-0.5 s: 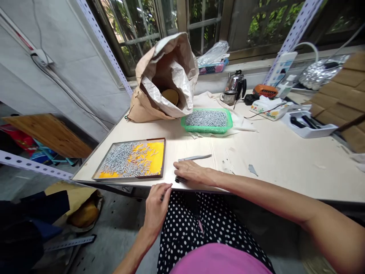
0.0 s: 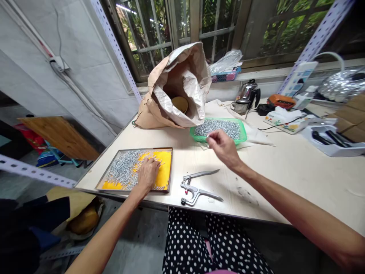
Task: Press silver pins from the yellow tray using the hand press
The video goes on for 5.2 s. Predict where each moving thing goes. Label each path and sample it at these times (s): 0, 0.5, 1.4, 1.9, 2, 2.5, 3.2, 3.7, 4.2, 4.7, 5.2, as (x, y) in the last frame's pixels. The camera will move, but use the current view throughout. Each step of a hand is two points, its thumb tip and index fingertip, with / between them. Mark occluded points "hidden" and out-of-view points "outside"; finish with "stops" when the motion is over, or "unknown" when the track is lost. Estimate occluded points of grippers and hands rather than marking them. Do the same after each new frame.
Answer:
silver hand press pliers: (196, 188) (197, 185) (198, 183) (197, 181) (197, 181) (197, 181) (198, 182) (198, 181) (198, 183) (198, 185) (205, 181)
small silver pin: hidden (172, 162) (189, 192) (189, 191) (189, 190) (190, 192) (190, 194) (190, 193) (190, 196) (191, 198) hidden
left hand: (158, 166)/(159, 168) (172, 164)/(171, 166) (193, 191)/(188, 193) (195, 191)/(187, 198) (195, 191)/(186, 197) (196, 192)/(186, 196) (198, 196)/(187, 201) (198, 193)/(188, 197) (198, 198)/(188, 203) (198, 199)/(188, 203) (206, 193)/(205, 176)
right hand: (205, 139)/(204, 139) (210, 186)/(209, 185) (211, 186)/(210, 189) (210, 183)/(210, 187) (210, 183)/(209, 187) (210, 183)/(209, 186) (211, 184)/(211, 189) (211, 184)/(211, 188) (208, 193)/(203, 170) (207, 190)/(205, 172) (210, 194)/(208, 178)

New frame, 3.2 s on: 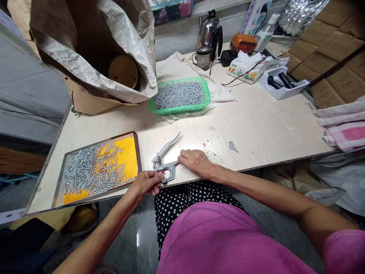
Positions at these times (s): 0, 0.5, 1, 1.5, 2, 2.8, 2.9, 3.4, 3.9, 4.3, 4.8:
silver hand press pliers: (167, 162) (168, 161) (168, 163) (169, 164) (175, 158) (175, 156) (169, 162) (166, 164) (164, 156) (164, 153) (165, 152)
left hand: (170, 176)/(161, 182) (169, 173)/(162, 178) (171, 176)/(162, 184) (171, 177)/(163, 184) (178, 168)/(176, 152) (179, 161)/(175, 149) (164, 156)/(159, 146) (121, 153)/(123, 155) (115, 149)/(119, 149) (144, 173)/(146, 172) (159, 183)/(161, 181)
right hand: (182, 159)/(183, 163) (182, 159)/(183, 162) (181, 167)/(172, 147) (180, 164)/(175, 148) (182, 167)/(179, 152) (184, 161)/(177, 148) (184, 163)/(175, 147) (179, 169)/(172, 163) (165, 171)/(168, 173) (161, 173)/(163, 174) (160, 171)/(163, 171)

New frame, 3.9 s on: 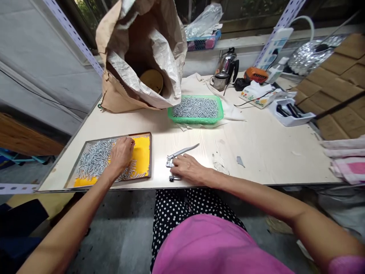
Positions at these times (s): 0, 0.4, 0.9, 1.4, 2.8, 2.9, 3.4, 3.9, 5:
silver hand press pliers: (176, 158) (176, 155) (177, 154) (180, 161) (181, 154) (183, 152) (182, 160) stops
small silver pin: hidden (160, 164) hidden hidden hidden hidden hidden (173, 167) (173, 171)
left hand: (133, 143)/(135, 145) (160, 167)/(160, 167) (169, 181)/(169, 180) (175, 187)/(179, 182) (192, 181)/(197, 175) (192, 181)/(198, 174) (180, 172)/(181, 171) (176, 166)/(172, 170) (177, 169)/(171, 176)
right hand: (175, 172)/(176, 174) (170, 173)/(171, 175) (169, 171)/(172, 172) (188, 147)/(184, 147) (166, 171)/(167, 173) (161, 162)/(160, 164) (195, 137)/(192, 133) (192, 165)/(193, 165) (190, 168)/(184, 145)

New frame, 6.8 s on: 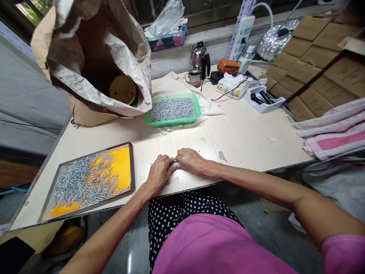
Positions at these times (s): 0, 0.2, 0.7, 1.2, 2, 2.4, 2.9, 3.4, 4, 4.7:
silver hand press pliers: (174, 164) (169, 165) (163, 163) (161, 173) (168, 167) (165, 166) (167, 165) (167, 168) stops
small silver pin: hidden hidden hidden hidden hidden (154, 172) (160, 177) (161, 179) (162, 180) (164, 183)
left hand: (177, 166)/(175, 163) (163, 165)/(161, 157) (153, 185)/(157, 184) (152, 185)/(158, 185) (115, 158)/(116, 160) (157, 173)/(154, 175) (165, 175)/(160, 180) (166, 179)/(160, 184) (169, 179)/(160, 185) (171, 181)/(160, 189)
right hand: (174, 168)/(178, 162) (178, 170)/(176, 151) (154, 180)/(158, 181) (151, 176)/(151, 178) (177, 173)/(178, 171) (177, 167)/(179, 170) (178, 166)/(178, 169) (176, 166)/(177, 169) (178, 167)/(177, 170) (179, 172)/(176, 155)

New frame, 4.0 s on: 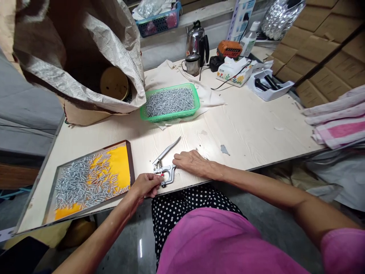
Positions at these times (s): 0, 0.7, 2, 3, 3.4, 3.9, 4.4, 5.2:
silver hand press pliers: (167, 166) (169, 166) (177, 160) (162, 162) (165, 167) (163, 164) (166, 163) (165, 160)
left hand: (169, 177)/(161, 183) (171, 179)/(161, 187) (176, 166)/(177, 161) (157, 187)/(163, 183) (108, 181)/(115, 180) (115, 178)/(118, 179) (156, 172)/(156, 176) (162, 169)/(158, 177)
right hand: (179, 163)/(178, 166) (180, 168)/(176, 151) (176, 164)/(178, 159) (154, 182)/(155, 184) (156, 97)/(156, 92) (174, 162)/(169, 159) (177, 163)/(178, 163) (178, 160)/(177, 162)

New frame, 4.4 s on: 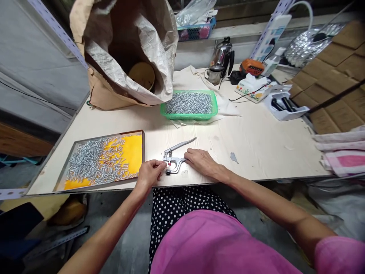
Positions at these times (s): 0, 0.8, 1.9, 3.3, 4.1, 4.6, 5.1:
silver hand press pliers: (176, 158) (176, 155) (176, 157) (183, 156) (175, 152) (170, 157) (169, 155)
left hand: (168, 163)/(166, 168) (173, 162)/(167, 169) (178, 169)/(167, 172) (185, 163)/(185, 151) (189, 164)/(189, 151) (200, 173)/(197, 160) (117, 155)/(119, 156)
right hand: (187, 159)/(187, 161) (188, 157)/(186, 159) (187, 158)/(187, 161) (189, 164)/(188, 151) (189, 157)/(191, 146) (176, 148)/(175, 149) (161, 163)/(159, 166)

